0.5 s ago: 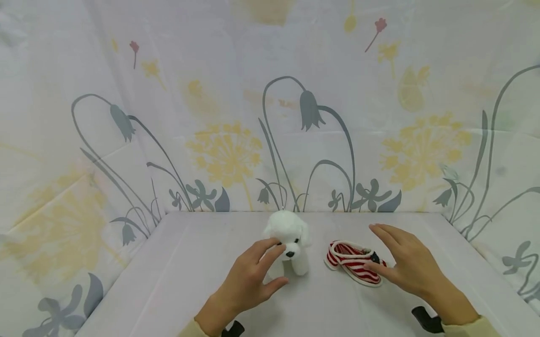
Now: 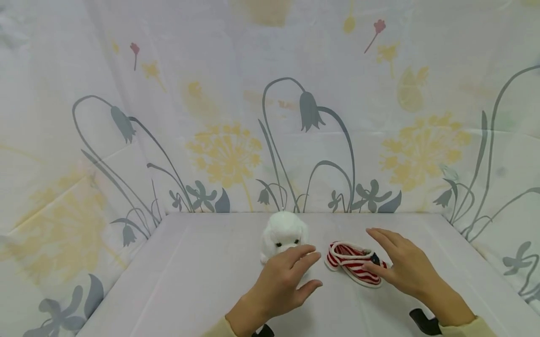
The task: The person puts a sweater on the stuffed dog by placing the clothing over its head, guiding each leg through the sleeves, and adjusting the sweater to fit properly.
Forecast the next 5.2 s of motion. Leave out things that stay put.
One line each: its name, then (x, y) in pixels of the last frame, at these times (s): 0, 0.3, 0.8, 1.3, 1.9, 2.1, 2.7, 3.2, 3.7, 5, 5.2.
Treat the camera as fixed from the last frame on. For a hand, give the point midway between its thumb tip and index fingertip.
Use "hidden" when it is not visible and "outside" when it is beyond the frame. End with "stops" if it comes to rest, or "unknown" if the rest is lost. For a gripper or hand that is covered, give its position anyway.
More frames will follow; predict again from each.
red and white striped sweater: (354, 263) (354, 263) (354, 263) (356, 264) (358, 274) (356, 274) (351, 253) (310, 211) (290, 216) (289, 229) (290, 231)
left hand: (324, 267) (342, 271) (352, 260) (349, 262) (347, 271) (345, 271) (343, 258) (302, 216) (279, 214) (286, 234) (288, 235)
right hand: (368, 247) (366, 248) (364, 256) (363, 262) (365, 272) (365, 273) (362, 255) (324, 220) (301, 216) (295, 233) (296, 237)

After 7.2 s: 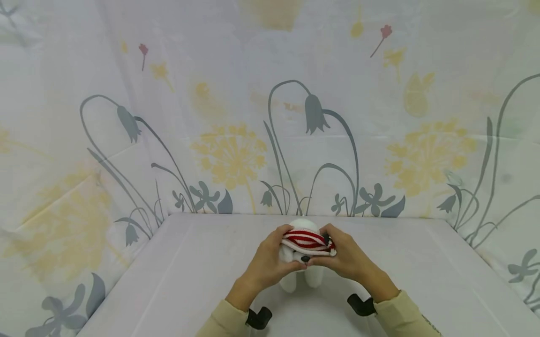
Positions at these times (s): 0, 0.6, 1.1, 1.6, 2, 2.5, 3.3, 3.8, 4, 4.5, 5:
white stuffed dog: (301, 257) (302, 257) (301, 255) (301, 247) (300, 246) (299, 238) (298, 238) (298, 231) (297, 246) stops
red and white striped sweater: (306, 242) (305, 247) (303, 245) (303, 256) (302, 253) (301, 250) (298, 249) (298, 242) (295, 239) (288, 235) (288, 235)
left hand: (303, 246) (298, 250) (298, 248) (295, 250) (292, 247) (296, 246) (288, 243) (289, 239) (285, 237) stops
right hand: (315, 250) (317, 251) (310, 247) (314, 252) (314, 249) (310, 248) (311, 250) (308, 245) (306, 247) (297, 261) (298, 259)

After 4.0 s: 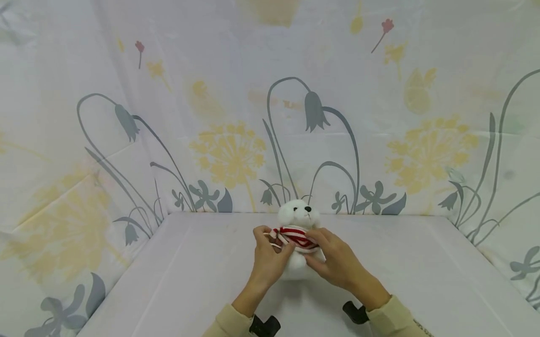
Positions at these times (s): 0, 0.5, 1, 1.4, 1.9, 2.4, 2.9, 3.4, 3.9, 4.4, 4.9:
white stuffed dog: (297, 245) (295, 247) (294, 247) (293, 248) (290, 248) (290, 249) (292, 249) (292, 251) (296, 255) (301, 265) (301, 266)
red and white striped sweater: (295, 238) (289, 234) (288, 234) (289, 235) (288, 235) (288, 236) (293, 236) (298, 237) (291, 241) (300, 251) (300, 253)
left hand: (285, 236) (285, 236) (282, 233) (282, 233) (279, 234) (276, 233) (280, 235) (288, 238) (297, 242) (296, 243) (299, 247)
right hand: (306, 246) (298, 260) (299, 258) (299, 257) (299, 258) (299, 258) (301, 254) (302, 252) (301, 252) (298, 251) (301, 258)

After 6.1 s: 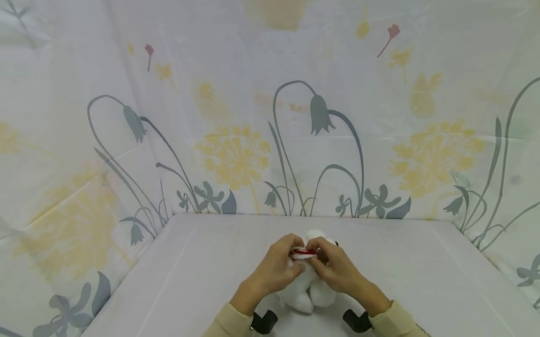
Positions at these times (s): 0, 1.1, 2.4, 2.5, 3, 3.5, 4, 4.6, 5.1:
red and white striped sweater: (304, 253) (305, 258) (312, 263) stops
right hand: (309, 254) (309, 257) (313, 249) (311, 252) (311, 257) (313, 253) (316, 249) (323, 241) (313, 249)

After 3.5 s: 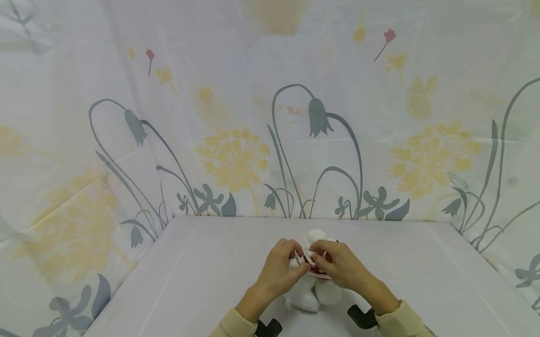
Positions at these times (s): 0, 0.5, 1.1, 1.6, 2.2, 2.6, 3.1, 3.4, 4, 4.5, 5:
white stuffed dog: (312, 280) (312, 280) (314, 278) (312, 277) (309, 275) (303, 272) (296, 265) (296, 263) (302, 255) stops
red and white striped sweater: (312, 264) (312, 264) (316, 266) (312, 267) (311, 264) (307, 258) (301, 249) (299, 247) (299, 237) stops
left hand: (306, 259) (303, 257) (304, 266) (304, 255) (306, 248) (298, 248) (287, 240) (285, 239) (305, 252) stops
right hand: (312, 254) (315, 251) (322, 242) (312, 250) (311, 248) (308, 255) (310, 255) (308, 252) (313, 251) stops

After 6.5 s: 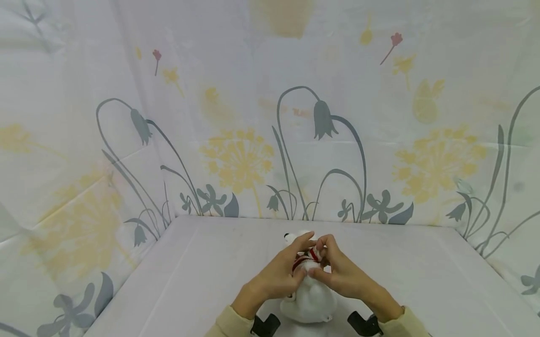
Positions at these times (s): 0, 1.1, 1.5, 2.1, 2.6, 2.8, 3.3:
left hand: (311, 249) (310, 261) (309, 260) (307, 265) (304, 259) (306, 259) (314, 264)

